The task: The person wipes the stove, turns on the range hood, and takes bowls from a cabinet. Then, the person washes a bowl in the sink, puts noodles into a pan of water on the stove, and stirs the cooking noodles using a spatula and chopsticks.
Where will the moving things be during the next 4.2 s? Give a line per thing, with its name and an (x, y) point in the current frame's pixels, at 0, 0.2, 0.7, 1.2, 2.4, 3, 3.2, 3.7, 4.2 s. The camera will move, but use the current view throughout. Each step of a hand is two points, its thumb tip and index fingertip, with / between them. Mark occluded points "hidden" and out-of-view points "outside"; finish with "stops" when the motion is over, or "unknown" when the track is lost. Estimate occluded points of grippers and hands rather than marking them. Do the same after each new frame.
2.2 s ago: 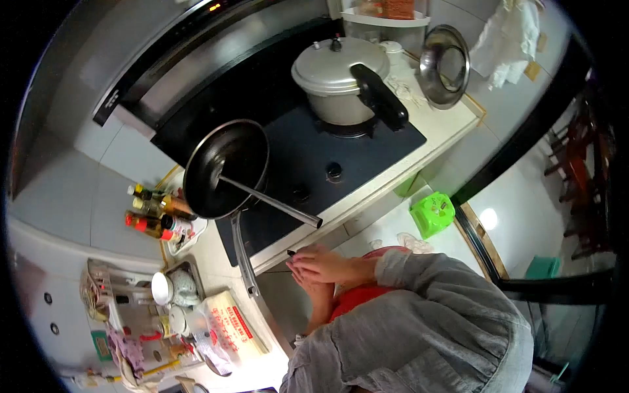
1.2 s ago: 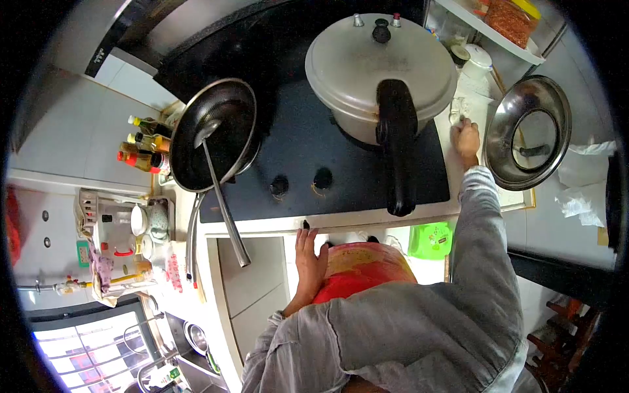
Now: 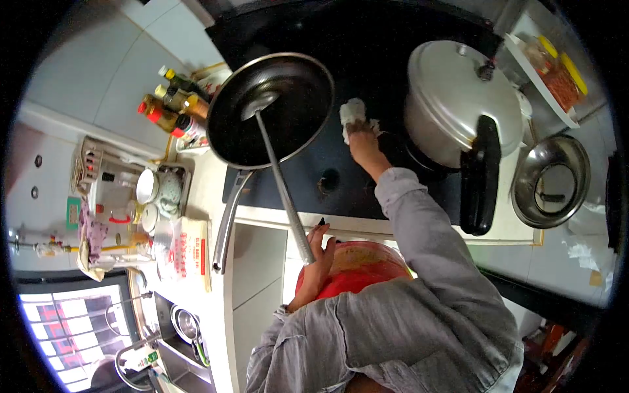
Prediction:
white wiping cloth: (355, 117) (352, 129) (312, 200) (422, 184) (494, 193) stops
long steel spatula: (278, 177) (278, 177) (278, 177) (278, 177) (278, 177) (278, 177) (278, 177) (278, 177) (261, 201)
left hand: (332, 239)/(328, 227) (316, 242)/(312, 230) (304, 232)/(295, 222) (350, 238)/(348, 228) (381, 281)/(384, 271) (301, 290)/(300, 280) (293, 288)/(292, 277) (295, 308)/(290, 299) (216, 274)/(218, 262)
right hand: (357, 136)/(354, 125) (347, 154)/(349, 144) (315, 232)/(310, 218) (420, 214)/(420, 204) (386, 271)/(383, 264) (265, 314)/(267, 311) (261, 314)/(263, 311) (272, 311)/(272, 309) (256, 304)/(252, 302)

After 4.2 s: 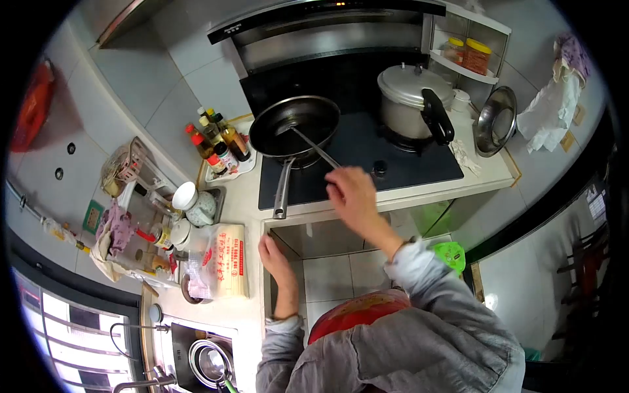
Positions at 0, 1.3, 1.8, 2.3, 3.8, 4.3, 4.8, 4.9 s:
long steel spatula: (316, 147) (363, 81) (363, 81) (363, 81) (363, 81) (363, 81) (314, 120) (314, 120)
left hand: (270, 239)/(268, 234) (303, 94)/(285, 71) (368, 32)/(384, 15) (366, 33)/(382, 17) (362, 33)/(377, 17) (351, 60)/(360, 36) (281, 191)/(274, 177) (279, 196)/(277, 190)
right hand: (333, 189)/(332, 177) (354, 22)/(356, 14) (352, 19)/(356, 2) (351, 22)/(349, 9) (347, 23)/(345, 17) (338, 49)/(342, 50) (350, 167)/(338, 150) (348, 158)/(339, 140)

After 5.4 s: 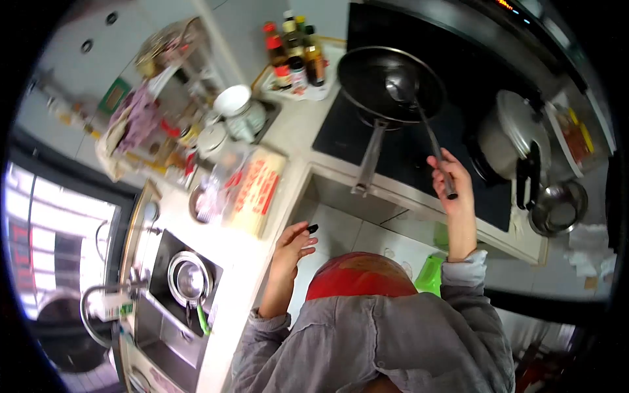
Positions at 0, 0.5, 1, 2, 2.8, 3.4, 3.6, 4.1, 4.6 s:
long steel spatula: (429, 133) (415, 129) stops
left hand: (305, 233)/(305, 224) (301, 248)/(299, 241) (305, 249)/(295, 241) (238, 202)/(240, 200) (247, 195)/(234, 196) (246, 192)/(234, 195) (244, 192)/(232, 195) (247, 192)/(237, 185) (272, 198)/(273, 197)
right hand: (445, 163)/(441, 149) (424, 166)/(425, 145) (431, 167)/(427, 151) (338, 222)/(337, 218) (363, 221)/(359, 218) (366, 224)/(364, 222) (369, 226)/(366, 223) (367, 228)/(367, 226) (383, 213)/(378, 214)

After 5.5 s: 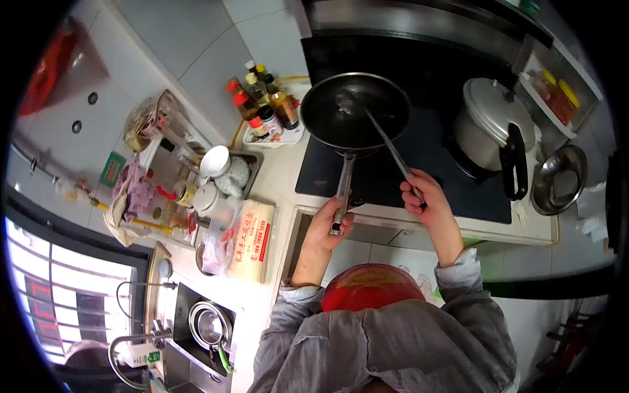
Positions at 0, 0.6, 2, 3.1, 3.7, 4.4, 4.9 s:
long steel spatula: (386, 143) (391, 169) hidden hidden hidden hidden hidden
black frying pan: (355, 111) (336, 125) hidden hidden hidden hidden hidden
left hand: (339, 198)/(349, 192) (308, 261)/(315, 257) outside outside outside outside outside
right hand: (412, 180)/(408, 169) (397, 185)/(391, 174) outside outside outside outside outside

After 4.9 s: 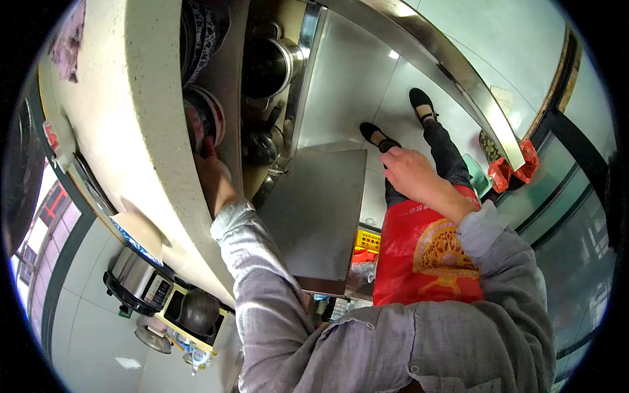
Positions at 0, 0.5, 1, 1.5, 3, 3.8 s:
small bowl with red pattern: (203, 118) (222, 166) (243, 213) (234, 220) hidden (184, 177)
large pale green bowl with blue pattern: (203, 39) hidden hidden hidden (140, 189) (88, 170)
left hand: (210, 139)/(182, 141) (186, 162)/(185, 154) (247, 222)/(249, 212) (232, 224)/(234, 211) (124, 279)/(130, 226) (271, 252)/(263, 236)
right hand: (389, 172)/(387, 160) (252, 132)/(249, 120) (208, 132)/(206, 117) (215, 138)/(207, 108) (119, 253)/(86, 167) (263, 213)/(254, 184)

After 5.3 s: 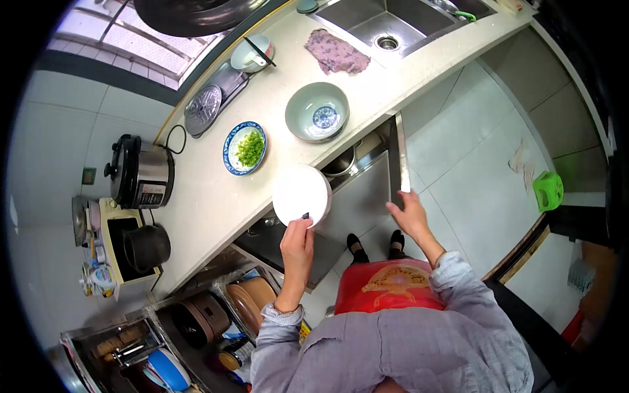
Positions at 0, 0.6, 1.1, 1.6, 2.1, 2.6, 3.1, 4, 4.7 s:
grey cabinet door: (399, 162) (352, 138) hidden hidden hidden hidden hidden hidden hidden
grey cabinet door: (285, 251) (294, 250) (301, 240) hidden hidden hidden hidden hidden hidden
large pale green bowl with blue pattern: (317, 112) (317, 112) (317, 112) (317, 112) (329, 84) (393, 32) (409, 28) (503, 21) outside
white bowl: (302, 196) (292, 162) (283, 149) (293, 132) (296, 127) (346, 26) (300, 100) (298, 94) (298, 94)
left hand: (310, 230)/(310, 224) (272, 241)/(249, 237) (291, 240)/(276, 242) (293, 181)/(300, 179) (304, 146)/(299, 139) (347, 40)/(322, 25) (316, 113)/(311, 109) (491, 9)/(482, 11) (492, 1)/outside
right hand: (390, 205)/(403, 190) (325, 166)/(316, 142) (307, 147)/(301, 135) (310, 129)/(312, 119) (340, 91)/(348, 88) (408, 41)/(396, 41) (432, 35)/(424, 37) (519, 30)/(519, 33) (507, 3)/(506, 7)

